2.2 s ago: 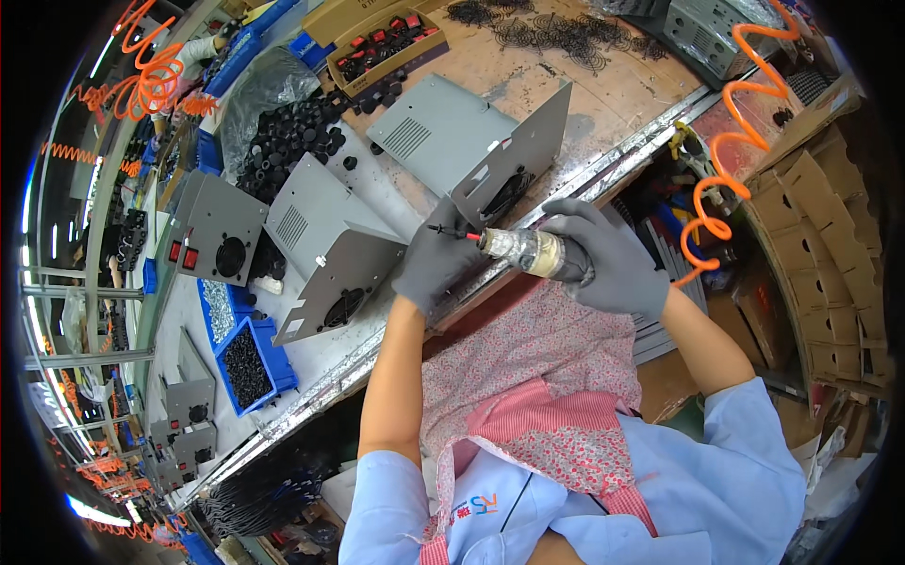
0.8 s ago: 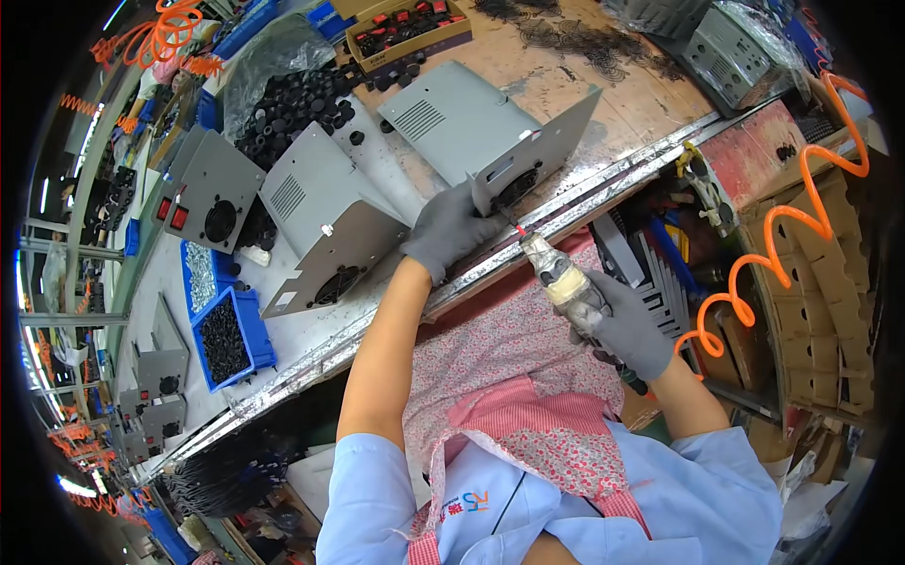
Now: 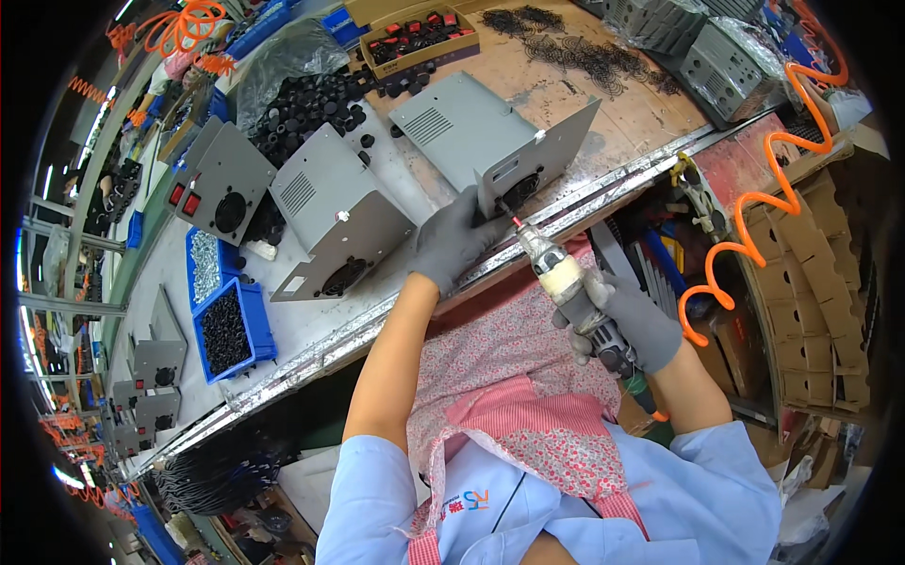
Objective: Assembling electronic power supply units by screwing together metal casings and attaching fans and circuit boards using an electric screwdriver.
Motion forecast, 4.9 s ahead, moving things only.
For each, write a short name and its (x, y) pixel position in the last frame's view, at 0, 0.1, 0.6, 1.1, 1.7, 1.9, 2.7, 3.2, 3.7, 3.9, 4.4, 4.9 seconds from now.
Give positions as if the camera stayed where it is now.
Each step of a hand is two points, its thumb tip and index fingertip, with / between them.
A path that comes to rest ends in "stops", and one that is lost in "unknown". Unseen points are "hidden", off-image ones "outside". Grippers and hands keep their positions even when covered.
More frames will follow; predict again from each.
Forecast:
power screwdriver with taped body: (570, 288) (571, 298) (551, 312) (549, 317) (542, 324) (543, 325) (563, 299) (556, 292) (559, 307) (554, 308) (545, 312) (550, 319)
left hand: (502, 221)/(489, 199) (451, 214)/(468, 204) (449, 247)/(470, 227) (457, 247)/(470, 225) (451, 237)/(467, 226) (455, 233)/(468, 224) (466, 202)/(484, 213) (470, 197)/(491, 216) (446, 237)/(464, 223) (445, 238)/(462, 227) (456, 232)/(477, 229) (478, 233)/(485, 241)
right hand: (594, 274)/(565, 298) (586, 292)/(564, 303) (558, 323)/(546, 307) (558, 334)/(545, 306) (548, 340)/(537, 315) (551, 340)/(537, 317) (566, 309)/(557, 295) (559, 297)/(549, 290) (560, 320)/(553, 299) (556, 322)/(548, 299) (548, 328)/(540, 300) (556, 334)/(544, 305)

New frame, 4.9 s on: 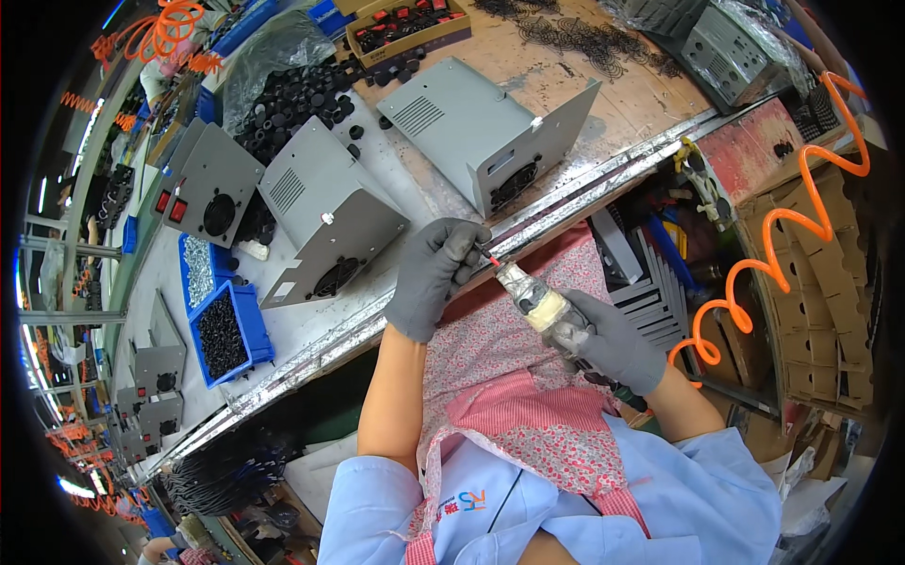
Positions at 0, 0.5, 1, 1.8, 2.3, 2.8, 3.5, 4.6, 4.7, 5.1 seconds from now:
power screwdriver with taped body: (550, 314) (591, 271) (592, 256) (613, 260) (662, 239) (725, 208) hidden hidden hidden hidden
gray metal casing with fan: (486, 133) (485, 133) (486, 133) (490, 131) (491, 140) (491, 140) (487, 135) (469, 165) stops
left hand: (472, 227)/(480, 234) (496, 207)/(478, 187) (507, 214)/(493, 201) (514, 213)/(501, 185) (220, 354)/(207, 352) (212, 362)/(210, 345) (517, 214)/(489, 176) (480, 264)/(465, 218) (482, 262)/(466, 216) (486, 267)/(470, 223)
right hand: (556, 330)/(544, 299) (594, 282)/(586, 266) (597, 258)/(587, 252) (614, 279)/(611, 245) (657, 252)/(656, 229) (723, 224)/(737, 204) (531, 70)/(535, 57) (406, 45)/(400, 36) (409, 44)/(400, 40) (407, 23)/(402, 13)

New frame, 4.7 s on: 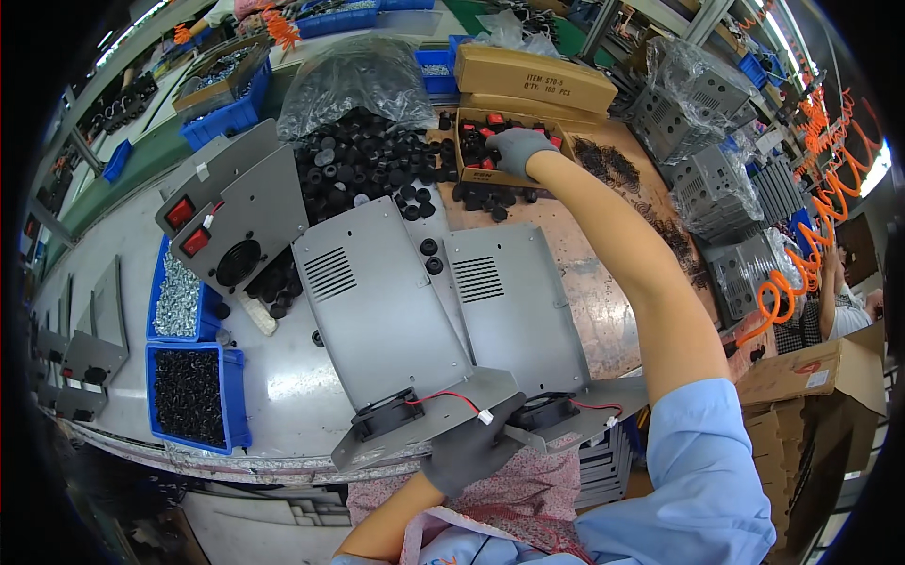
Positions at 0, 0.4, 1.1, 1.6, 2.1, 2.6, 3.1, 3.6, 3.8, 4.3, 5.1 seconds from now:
red rocker switch: hidden hidden (667, 309) (574, 461) (565, 441) (569, 436) (567, 443) (563, 430) (562, 420) (553, 454) (553, 454)
red rocker switch: hidden hidden (675, 336) (594, 454) (603, 444) (611, 428) (609, 429) (606, 424) (605, 416) (564, 503) (395, 450)
left hand: (514, 436)/(519, 395) (514, 439)/(519, 401) (519, 423)/(509, 389) (529, 433)/(525, 384) (569, 447)/(550, 399) (570, 440)/(547, 400) (573, 448)/(549, 406) (565, 433)/(540, 381) (564, 424)/(535, 372) (505, 467)/(511, 432) (353, 461)/(323, 411)
right hand: (505, 162)/(495, 150) (520, 143)/(516, 127) (690, 304)/(667, 297) (559, 463)/(583, 423) (577, 439)/(590, 409) (583, 440)/(589, 403) (579, 442)/(588, 403) (570, 428)/(589, 402) (571, 417)/(590, 398) (512, 519)/(557, 460) (407, 460)/(402, 447)

